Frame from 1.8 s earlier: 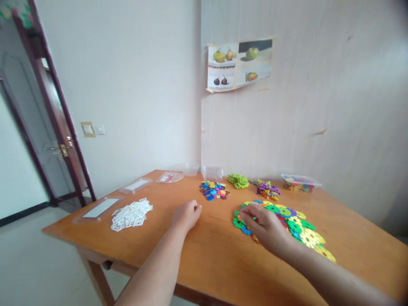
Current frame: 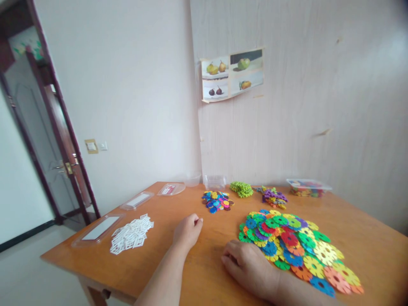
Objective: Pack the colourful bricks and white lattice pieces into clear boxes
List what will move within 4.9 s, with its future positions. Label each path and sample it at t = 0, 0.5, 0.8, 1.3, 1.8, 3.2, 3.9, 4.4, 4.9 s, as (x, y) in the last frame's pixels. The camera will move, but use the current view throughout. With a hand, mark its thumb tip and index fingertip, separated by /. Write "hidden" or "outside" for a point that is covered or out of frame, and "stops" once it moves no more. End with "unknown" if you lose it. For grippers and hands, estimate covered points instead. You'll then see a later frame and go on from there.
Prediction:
left hand: (201, 220)/(197, 228) (200, 216)/(196, 225) (200, 217)/(196, 226) (202, 219)/(198, 225) (202, 216)/(198, 224) (186, 202)/(186, 209) stops
right hand: (228, 259)/(227, 265) (227, 257)/(227, 261) (227, 257)/(227, 258) (226, 257)/(227, 259) (226, 258)/(224, 257) (199, 252)/(200, 244) (201, 204)/(200, 200) (212, 179)/(214, 176) unknown

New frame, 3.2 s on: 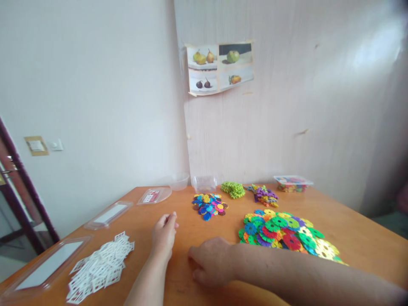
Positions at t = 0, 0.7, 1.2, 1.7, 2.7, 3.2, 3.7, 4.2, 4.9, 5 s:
round clear plastic bowl: (179, 182) (179, 182) (179, 182) (179, 182) (174, 185) (172, 186) (172, 190) (192, 226) (200, 238) (200, 238)
left hand: (175, 213)/(176, 221) (172, 213)/(174, 221) (173, 214)/(175, 221) (173, 214)/(176, 222) (173, 214)/(176, 221) (174, 214)/(177, 222) (170, 214)/(173, 219) (162, 214)/(167, 217) (164, 209)/(173, 215) (164, 209)/(174, 216)
right hand: (197, 277)/(195, 264) (193, 211)/(191, 207) (202, 181)/(203, 177) unknown

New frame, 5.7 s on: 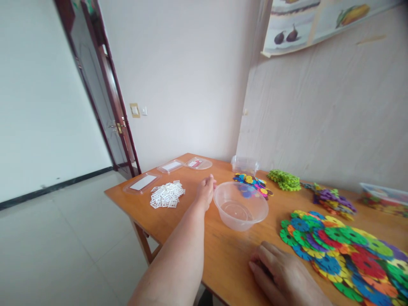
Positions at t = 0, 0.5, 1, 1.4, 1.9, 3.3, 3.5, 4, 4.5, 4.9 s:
left hand: (214, 175)/(216, 183) (214, 175)/(216, 182) (218, 175)/(218, 182) (220, 175)/(218, 182) (218, 175)/(218, 182) (213, 172)/(218, 181) (211, 171)/(217, 181) (211, 171)/(218, 180) (220, 181)/(218, 180) (220, 183)/(217, 180)
right hand: (257, 262)/(258, 272) (258, 266)/(254, 272) (258, 267)/(253, 271) (258, 267)/(254, 270) (257, 266)/(253, 268) (256, 258)/(248, 228) (256, 260)/(249, 228) (257, 263)/(248, 227) (259, 262)/(247, 229) (261, 262)/(248, 231)

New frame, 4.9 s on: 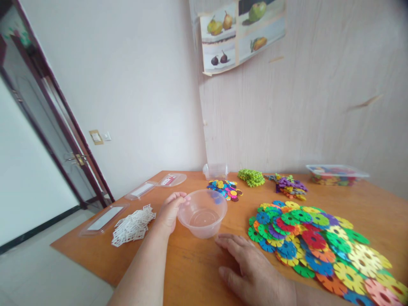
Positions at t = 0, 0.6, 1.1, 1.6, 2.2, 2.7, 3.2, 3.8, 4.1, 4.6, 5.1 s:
round clear plastic bowl: (202, 213) (197, 207) (197, 208) (186, 191) (184, 181) stops
left hand: (187, 199)/(185, 197) (182, 196)/(179, 195) (180, 197)/(179, 199) (172, 197)/(167, 194) (177, 187)/(169, 182) (179, 184)/(172, 179) (179, 184)/(173, 184) (197, 194)/(197, 195) (200, 198)/(201, 200) stops
right hand: (228, 275)/(216, 243) (227, 274)/(214, 244) (228, 275)/(215, 247) (228, 274)/(216, 248) (227, 274)/(215, 248) (226, 273)/(215, 249) (225, 272)/(215, 246) (226, 269)/(217, 249) (228, 271)/(217, 256) (228, 272)/(217, 258) (225, 246)/(216, 236)

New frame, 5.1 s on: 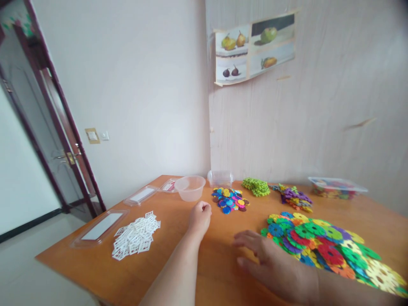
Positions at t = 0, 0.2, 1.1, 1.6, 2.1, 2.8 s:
rectangular clear plastic box: (221, 177) (221, 177) (220, 178) (220, 175) (220, 166) (225, 225)
left hand: (209, 207)/(210, 210) (209, 207)/(211, 211) (210, 209)/(212, 212) (210, 208)/(212, 212) (209, 208)/(212, 211) (196, 195)/(201, 201)
right hand: (244, 260)/(232, 248) (235, 199)/(231, 199) (228, 181)/(229, 178) (228, 173)/(228, 174) (231, 171)/(230, 171) (252, 244)/(245, 241)

